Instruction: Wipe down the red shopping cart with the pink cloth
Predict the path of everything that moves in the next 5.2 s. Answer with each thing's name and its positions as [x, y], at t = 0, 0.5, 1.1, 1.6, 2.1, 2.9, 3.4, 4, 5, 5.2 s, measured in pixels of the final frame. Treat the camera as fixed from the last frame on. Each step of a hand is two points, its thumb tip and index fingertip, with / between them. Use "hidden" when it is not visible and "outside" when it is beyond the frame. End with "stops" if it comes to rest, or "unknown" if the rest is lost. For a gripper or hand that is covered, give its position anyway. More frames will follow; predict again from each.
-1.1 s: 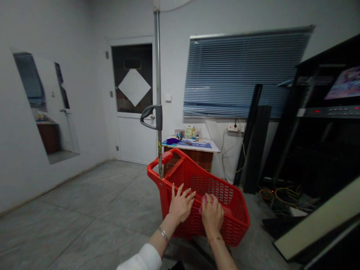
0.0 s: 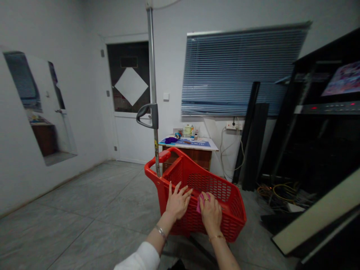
pink cloth: [202, 202] [227, 213] [225, 211] [231, 214] [195, 198] [198, 198] [228, 214] [199, 199] [206, 202] [199, 198]
left hand: [190, 196]/[194, 189] [191, 197]/[195, 190] [189, 196]/[193, 189] [187, 194]/[189, 184] stops
right hand: [202, 198]/[203, 192] [227, 207]/[229, 202] [224, 208]/[226, 202] [232, 209]/[235, 205] [196, 193]/[196, 188] [199, 194]/[199, 189] [227, 209]/[230, 203] [200, 195]/[201, 190] [205, 198]/[207, 192] [198, 195]/[199, 190]

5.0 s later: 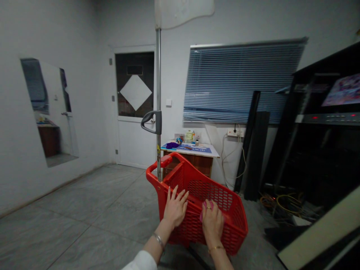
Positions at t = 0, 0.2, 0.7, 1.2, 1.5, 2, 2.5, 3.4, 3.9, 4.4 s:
pink cloth: [206, 211] [200, 207] [229, 224] [195, 205] [221, 220] [210, 214] [217, 219] [200, 207] [236, 228] [196, 204]
right hand: [206, 206]/[208, 200] [199, 203]/[200, 197] [230, 220]/[233, 214] [195, 200]/[197, 194] [221, 217]/[223, 210] [209, 211]/[212, 203] [217, 216]/[218, 208] [199, 204]/[200, 198] [235, 226]/[237, 217] [196, 202]/[197, 196]

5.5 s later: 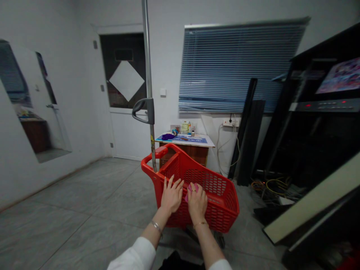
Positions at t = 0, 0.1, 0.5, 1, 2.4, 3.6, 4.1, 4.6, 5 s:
pink cloth: [191, 192] [195, 196] [222, 205] [194, 194] [222, 206] [197, 195] [221, 206] [212, 201] [192, 193]
right hand: [190, 189]/[191, 183] [196, 193]/[197, 186] [224, 202]/[227, 198] [193, 192]/[195, 185] [223, 203]/[226, 198] [196, 192]/[198, 186] [218, 205]/[223, 198] [209, 200]/[213, 193] [191, 193]/[193, 185]

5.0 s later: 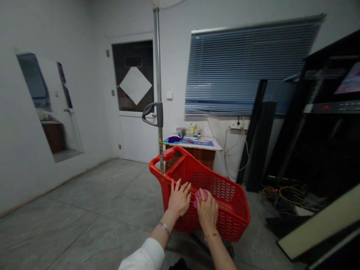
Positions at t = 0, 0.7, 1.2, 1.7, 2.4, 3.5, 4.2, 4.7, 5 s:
pink cloth: [200, 198] [221, 207] [202, 200] [232, 215] [205, 202] [205, 202] [234, 215] [206, 201] [235, 215]
right hand: [199, 198]/[201, 190] [219, 205]/[222, 199] [203, 199]/[204, 191] [234, 213]/[239, 207] [205, 200]/[206, 192] [204, 200]/[206, 192] [234, 213]/[238, 206] [206, 199]/[207, 191] [233, 212]/[235, 204]

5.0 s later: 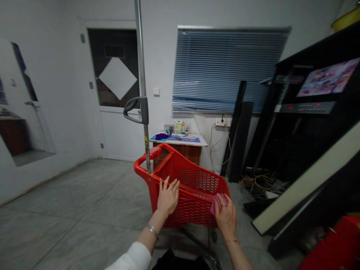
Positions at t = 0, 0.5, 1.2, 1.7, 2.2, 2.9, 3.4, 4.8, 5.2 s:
pink cloth: [217, 203] [192, 193] [218, 204] [186, 190] [219, 204] [189, 195] [219, 206] [182, 189] [197, 196]
left hand: [178, 189]/[181, 181] [178, 189]/[181, 181] [177, 188]/[180, 180] [177, 188]/[180, 180] [177, 189]/[181, 181] [177, 190]/[180, 181] [173, 183]/[173, 174] [169, 182]/[173, 173] [169, 182]/[172, 172]
right hand: [215, 202]/[217, 194] [191, 192]/[192, 185] [220, 201]/[222, 196] [185, 187]/[186, 182] [221, 201]/[223, 196] [189, 193]/[190, 186] [220, 203]/[223, 197] [182, 186]/[183, 180] [198, 193]/[199, 187]

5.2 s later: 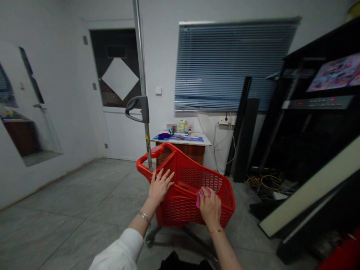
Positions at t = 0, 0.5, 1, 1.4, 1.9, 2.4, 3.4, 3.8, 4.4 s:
pink cloth: [201, 197] [197, 195] [201, 198] [219, 203] [188, 192] [217, 202] [209, 196] [189, 190] [187, 188]
right hand: [202, 194]/[203, 188] [196, 192]/[198, 186] [201, 196]/[202, 189] [219, 200]/[223, 195] [188, 190]/[189, 183] [217, 198]/[220, 193] [209, 192]/[211, 187] [189, 186]/[191, 180] [188, 185]/[190, 180]

